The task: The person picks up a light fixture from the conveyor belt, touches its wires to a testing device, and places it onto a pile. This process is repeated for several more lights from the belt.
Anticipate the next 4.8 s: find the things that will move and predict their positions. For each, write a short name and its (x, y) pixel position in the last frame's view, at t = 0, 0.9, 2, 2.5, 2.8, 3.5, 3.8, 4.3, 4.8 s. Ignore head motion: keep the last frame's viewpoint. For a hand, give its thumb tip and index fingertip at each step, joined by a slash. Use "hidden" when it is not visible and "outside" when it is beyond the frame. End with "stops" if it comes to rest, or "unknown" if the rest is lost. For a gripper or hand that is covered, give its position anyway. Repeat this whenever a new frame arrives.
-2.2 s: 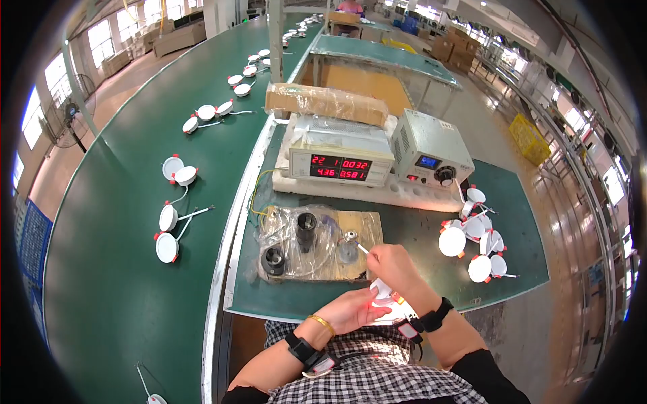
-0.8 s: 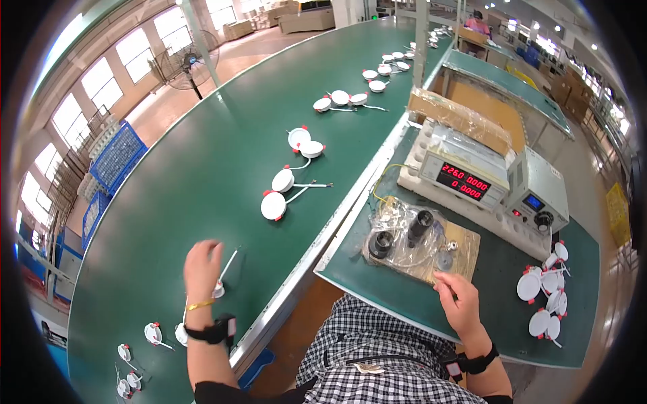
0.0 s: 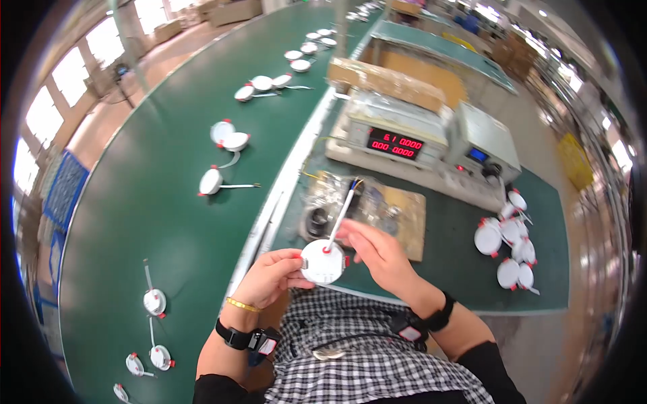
white round downlight with red clips: (322, 262) (404, 274) (413, 267) (413, 268) (412, 267) (412, 265) (413, 265) (412, 269) (385, 267)
left hand: (299, 259)/(312, 257) (373, 232)/(371, 212) (408, 265)/(418, 264) (406, 261)/(421, 265) (408, 263)/(420, 267) (412, 265)/(422, 266) (411, 265)/(422, 267) (400, 252)/(421, 262) (372, 264)/(384, 262)
right hand: (353, 238)/(342, 224) (420, 241)/(416, 239) (410, 232)/(413, 240) (410, 233)/(413, 242) (410, 232)/(412, 240) (411, 233)/(412, 240) (411, 233)/(412, 240) (411, 234)/(413, 241) (398, 235)/(396, 233)

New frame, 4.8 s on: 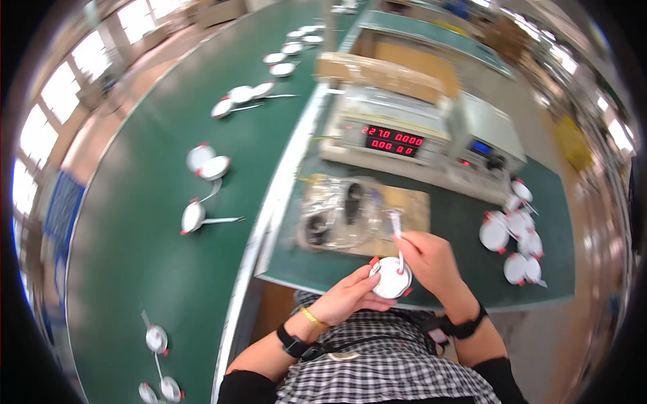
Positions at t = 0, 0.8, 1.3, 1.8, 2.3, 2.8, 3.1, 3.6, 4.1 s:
white round downlight with red clips: (390, 277) (169, 353) stops
white round downlight with red clips: (192, 217) (188, 233) (381, 305) (427, 304) (427, 301) (436, 276) (425, 271) (423, 272) (417, 263)
left hand: (376, 275)/(389, 270) (216, 231)/(217, 228) (363, 256)/(366, 248) (390, 235)/(409, 217) (383, 253)/(384, 235) (398, 266)/(413, 262) (409, 282)/(412, 263) (419, 279)/(424, 272) (414, 272)/(421, 265)
right hand: (402, 244)/(400, 242) (390, 280)/(384, 274) (371, 259)/(363, 238) (406, 259)/(393, 254) (420, 251)/(414, 239) (446, 248)/(444, 237) (436, 249)/(437, 237) (421, 235)/(421, 235) (414, 232)/(416, 236)

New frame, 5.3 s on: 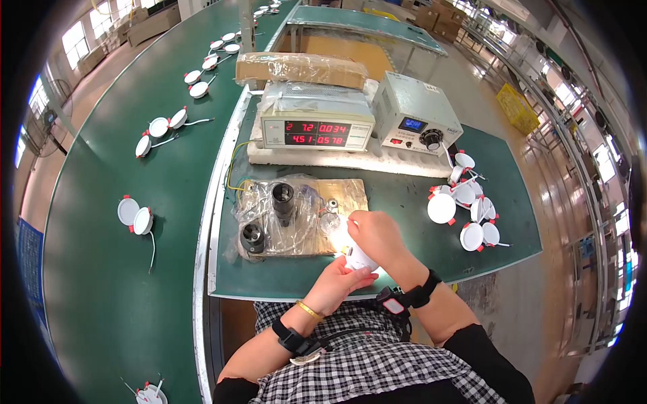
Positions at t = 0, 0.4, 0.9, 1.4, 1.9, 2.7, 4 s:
white round downlight with red clips: (361, 258) (362, 256) (361, 257) (331, 273) (133, 385) hidden hidden
pair of white downlights with red clips: (135, 216) (135, 216) (135, 216) (135, 216) (135, 216) (443, 253) hidden
pair of white downlights with red clips: (168, 123) (168, 123) (168, 123) (168, 123) (168, 123) (168, 123) (163, 153)
left hand: (365, 265)/(370, 260) (366, 267)/(370, 259) (369, 272)/(371, 261) (333, 281)/(339, 267) (141, 258)/(105, 227) (421, 275)/(435, 224) (157, 167)/(163, 149)
right hand: (351, 222)/(356, 228) (351, 222)/(355, 228) (350, 223)/(356, 229) (337, 239)/(332, 232) (327, 281)/(319, 267) (432, 225)/(410, 206) (525, 201)/(530, 189)

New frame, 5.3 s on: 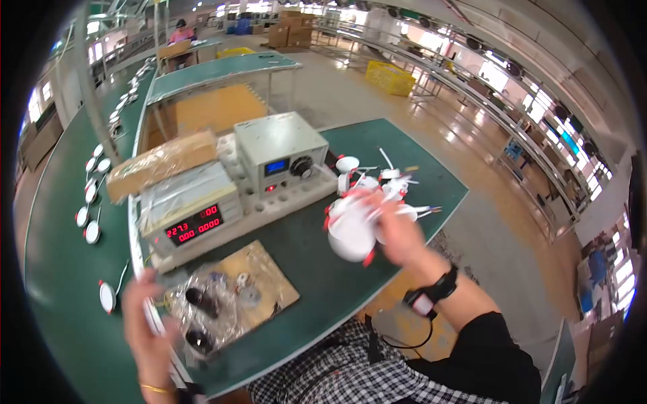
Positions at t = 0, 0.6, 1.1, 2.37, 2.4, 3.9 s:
pair of white downlights with red clips: (353, 230) (412, 184) stops
white round downlight with red clips: (107, 296) (107, 325) (107, 335) (319, 354) (320, 356) (278, 320)
left hand: (175, 317)/(159, 289) (116, 303)/(113, 292) (99, 327)/(95, 325) (268, 305)/(273, 301) (266, 304)/(274, 301) (291, 322)/(288, 309)
right hand: (376, 206)/(360, 206) (340, 176)/(342, 156) (357, 209)/(348, 188) (291, 320)/(286, 324) (292, 320)/(286, 323) (263, 286)/(270, 287)

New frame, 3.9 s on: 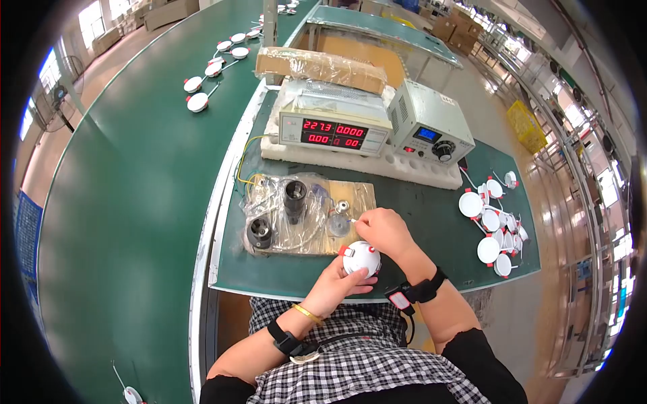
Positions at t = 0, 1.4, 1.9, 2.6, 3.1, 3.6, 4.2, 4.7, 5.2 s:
white round downlight with red clips: (361, 260) (361, 258) (362, 258) (361, 260) (361, 259) (204, 291) (130, 350) stops
white round downlight with red clips: (197, 102) (197, 102) (197, 102) (197, 102) (197, 102) (197, 102) (190, 119) (237, 206) (371, 289)
left hand: (365, 270)/(367, 257) (371, 275)/(368, 258) (367, 270)/(368, 258) (371, 277)/(370, 261) (365, 270)/(368, 259) (199, 308)/(191, 283) (201, 121)/(188, 99) (223, 181)/(247, 173) (371, 244)/(390, 206)
right hand: (361, 224)/(364, 230) (360, 222)/(363, 229) (360, 223)/(362, 229) (359, 224)/(364, 229) (359, 224)/(363, 230) (353, 249)/(346, 238) (386, 221)/(381, 215) (341, 200)/(330, 188) (384, 251)/(378, 248)

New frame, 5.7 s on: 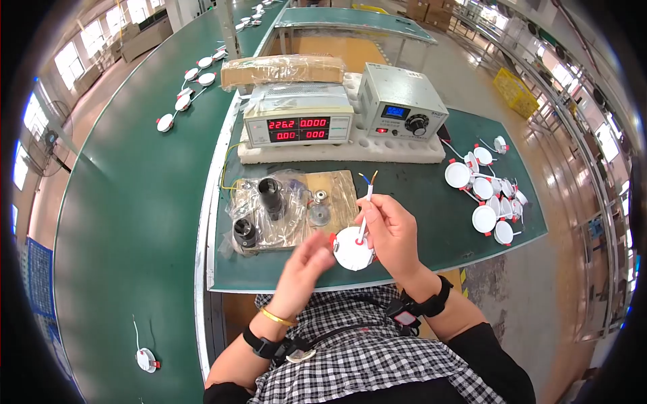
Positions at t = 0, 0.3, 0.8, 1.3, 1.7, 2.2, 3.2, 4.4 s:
white round downlight with red clips: (354, 248) (347, 250) (348, 249) (343, 245) (343, 245) (344, 244) (346, 245) (137, 338)
left hand: (325, 251)/(324, 232) (351, 265)/(351, 246) (350, 258)/(357, 247) (341, 249)/(356, 247) (345, 252)/(357, 249) (352, 261)/(358, 248) (352, 259)/(358, 248) (152, 179)/(142, 170)
right hand: (366, 206)/(360, 204) (361, 209)/(354, 204) (345, 214)/(348, 220) (342, 211)/(345, 216) unknown

